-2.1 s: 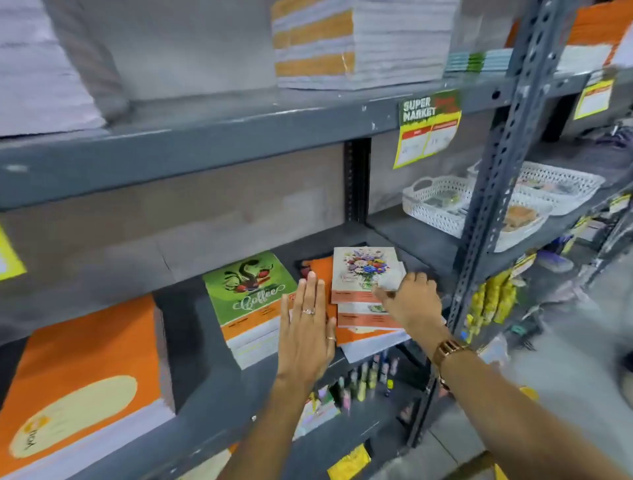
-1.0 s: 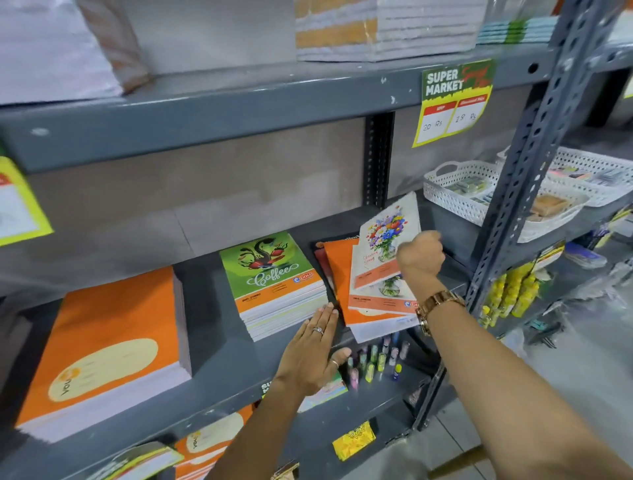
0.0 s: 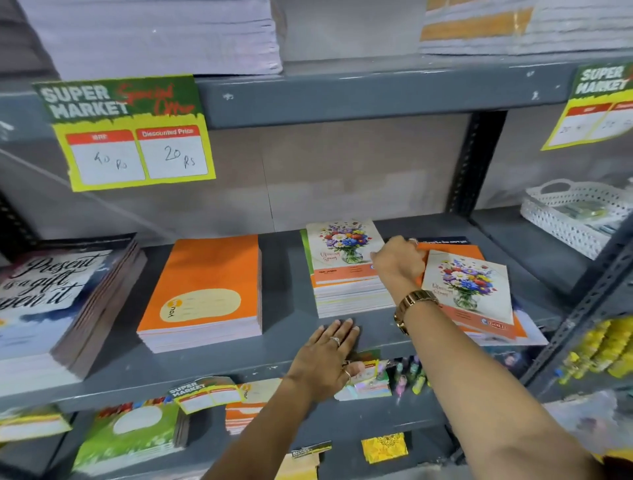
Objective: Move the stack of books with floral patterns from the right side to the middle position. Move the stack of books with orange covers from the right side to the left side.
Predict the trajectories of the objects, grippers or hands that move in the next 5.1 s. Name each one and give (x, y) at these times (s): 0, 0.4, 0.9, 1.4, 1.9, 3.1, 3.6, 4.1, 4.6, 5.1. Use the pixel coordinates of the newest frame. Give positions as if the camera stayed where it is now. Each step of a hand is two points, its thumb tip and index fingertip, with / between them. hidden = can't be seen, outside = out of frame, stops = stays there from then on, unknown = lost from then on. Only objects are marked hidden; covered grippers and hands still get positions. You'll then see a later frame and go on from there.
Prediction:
floral cover notebook: (468, 290) (474, 288) (480, 287) (476, 265) (381, 218) (345, 251) stops
orange cover notebooks: (460, 282) (460, 282) (460, 282) (460, 282) (460, 282) (457, 284) (460, 286) (476, 264) (405, 228) (227, 250)
left hand: (362, 360)/(358, 322) (398, 353)/(392, 314) (427, 347)/(418, 304) (416, 354)/(410, 310) (372, 357)/(371, 316) (412, 353)/(401, 309) (418, 355)/(404, 312) (418, 312)/(396, 293) (350, 266)/(353, 262) (182, 293)/(187, 293)
right hand: (379, 250)/(394, 248) (440, 278)/(474, 275) (450, 296)/(512, 303) (491, 258)/(517, 253) (414, 217)/(413, 210) (447, 300)/(495, 293) (455, 305)/(510, 304) (520, 263)/(511, 259) (447, 225)/(444, 222) (269, 258)/(276, 249)

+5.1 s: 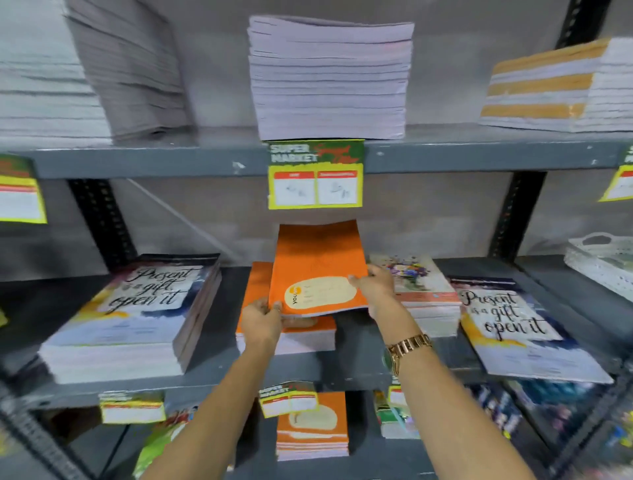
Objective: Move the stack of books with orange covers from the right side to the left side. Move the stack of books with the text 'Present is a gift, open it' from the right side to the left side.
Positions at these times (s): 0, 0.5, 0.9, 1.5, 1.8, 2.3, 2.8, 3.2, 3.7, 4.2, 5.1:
orange cover notebooks: (318, 268) (284, 293) stops
'Present is a gift, open it' notebook: (514, 325) (514, 325) (514, 325) (514, 325) (529, 321) (537, 322) (507, 261) (377, 241) (198, 257) (127, 295) (128, 296)
left hand: (277, 303)/(281, 302) (244, 317)/(246, 325) (265, 309)/(254, 304) (434, 333)/(435, 336) (486, 355)/(487, 370) (488, 355)/(497, 358) (450, 293)/(462, 296) (329, 274)/(341, 277) (131, 303)/(142, 302) (38, 342)/(50, 345) (92, 337)/(98, 315)
right hand: (349, 279)/(352, 273) (321, 310)/(325, 307) (340, 294)/(347, 286) (503, 315)/(510, 314) (547, 345)/(580, 343) (577, 355)/(579, 361) (548, 293)/(565, 293) (421, 265)/(433, 263) (248, 272)/(267, 271) (162, 313)/(181, 319) (139, 343)/(153, 315)

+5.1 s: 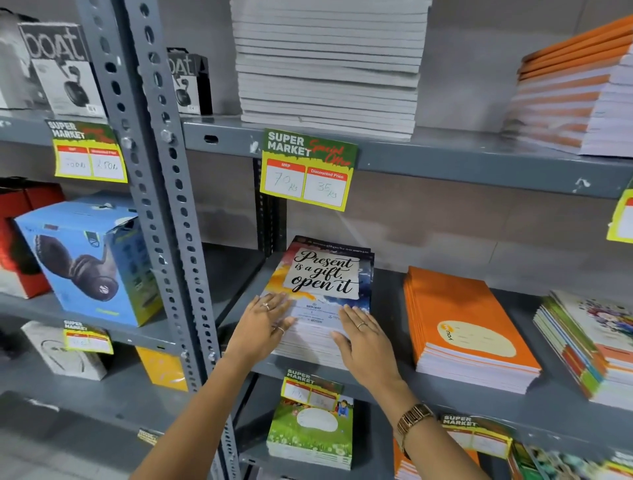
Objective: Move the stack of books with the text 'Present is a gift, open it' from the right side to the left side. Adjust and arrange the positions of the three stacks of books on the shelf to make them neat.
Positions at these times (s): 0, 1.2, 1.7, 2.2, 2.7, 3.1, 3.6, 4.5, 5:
floral cover notebook: (605, 328) (605, 328) (605, 328) (605, 328) (605, 328) (605, 328) (605, 328) (605, 328) (624, 334)
'Present is a gift, open it' notebook: (318, 283) (320, 287) (318, 287) (315, 285) (304, 284) stops
stack of small notebooks with green Coffee cover: (595, 364) (595, 364) (595, 364) (595, 364) (595, 364) (595, 364) (595, 364) (595, 364) (619, 375)
left hand: (293, 316)/(293, 295) (296, 317)/(291, 303) (296, 316)/(291, 302) (322, 337)/(304, 301) (411, 355)/(404, 323) (445, 348)/(443, 321) (437, 353)/(440, 324) (556, 359)/(540, 330) (628, 373)/(597, 338)
right hand: (332, 333)/(340, 308) (337, 332)/(337, 308) (339, 332)/(337, 307) (396, 334)/(402, 304) (487, 359)/(495, 333) (509, 366)/(503, 336) (511, 367)/(501, 340) outside outside

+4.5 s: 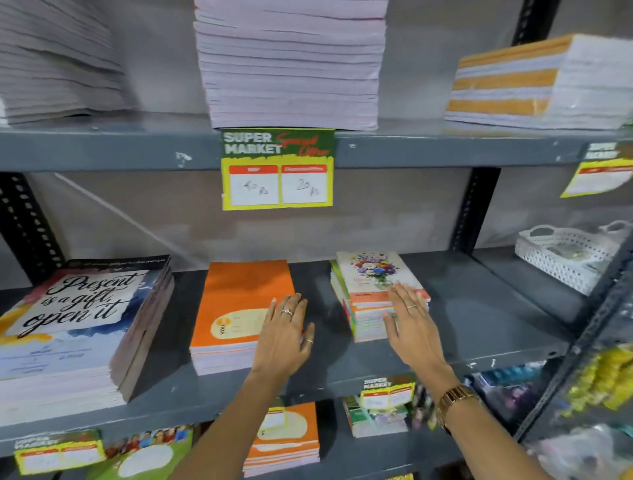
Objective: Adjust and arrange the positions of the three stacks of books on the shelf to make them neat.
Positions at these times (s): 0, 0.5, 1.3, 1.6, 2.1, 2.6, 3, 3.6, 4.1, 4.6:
left hand: (312, 319)/(305, 294) (371, 310)/(354, 287) (366, 321)/(357, 288) (366, 323)/(357, 289) (364, 324)/(350, 289) (371, 314)/(357, 294) (368, 315)/(358, 295) (364, 313)/(355, 294) (369, 307)/(357, 295) (374, 310)/(371, 280)
right hand: (387, 313)/(391, 288) (413, 300)/(418, 281) (419, 298)/(420, 275) (418, 298)/(419, 277) (416, 299)/(421, 277) (407, 307)/(412, 296) (408, 307)/(411, 298) (411, 307)/(412, 304) (416, 300)/(413, 298) (405, 315)/(402, 292)

